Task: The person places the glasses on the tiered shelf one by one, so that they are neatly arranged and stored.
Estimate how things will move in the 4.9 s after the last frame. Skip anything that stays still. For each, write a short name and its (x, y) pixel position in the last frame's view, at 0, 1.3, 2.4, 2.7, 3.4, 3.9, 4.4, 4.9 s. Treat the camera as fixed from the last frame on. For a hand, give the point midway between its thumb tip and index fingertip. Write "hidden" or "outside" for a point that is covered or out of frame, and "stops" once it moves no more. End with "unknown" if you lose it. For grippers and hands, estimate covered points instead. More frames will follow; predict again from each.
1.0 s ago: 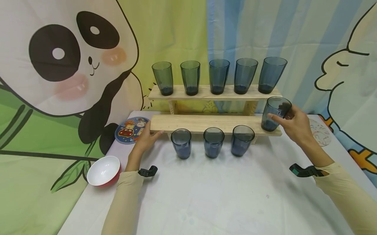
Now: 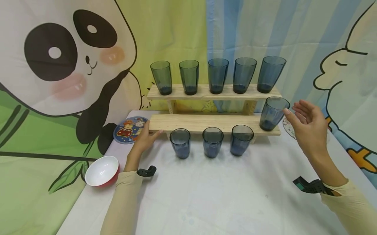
translucent blue glass: (240, 140) (241, 140) (243, 129) (243, 117) (239, 110) stops
right hand: (292, 106) (240, 140) (242, 129) (242, 119) (239, 113) (238, 112) (238, 111) (246, 114)

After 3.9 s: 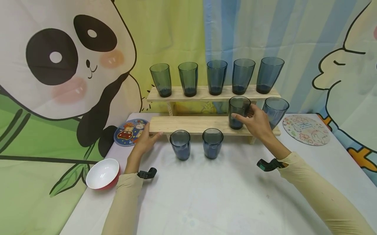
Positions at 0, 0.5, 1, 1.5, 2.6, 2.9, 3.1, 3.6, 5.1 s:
translucent blue glass: (212, 143) (212, 143) (212, 143) (212, 143) (212, 143) (212, 140) (211, 134) (208, 115) (207, 113)
right hand: (238, 113) (237, 112) (245, 115) (217, 139) (209, 141) (208, 138) (208, 132) (205, 113) (211, 113)

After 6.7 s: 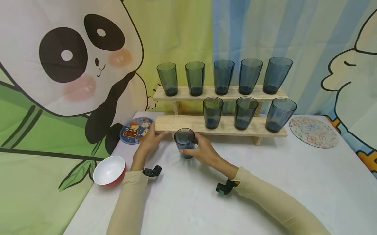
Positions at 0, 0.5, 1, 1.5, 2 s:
translucent blue glass: (186, 143) (183, 129) (178, 113) stops
right hand: (181, 143) (179, 129) (174, 110) (176, 108) (177, 108)

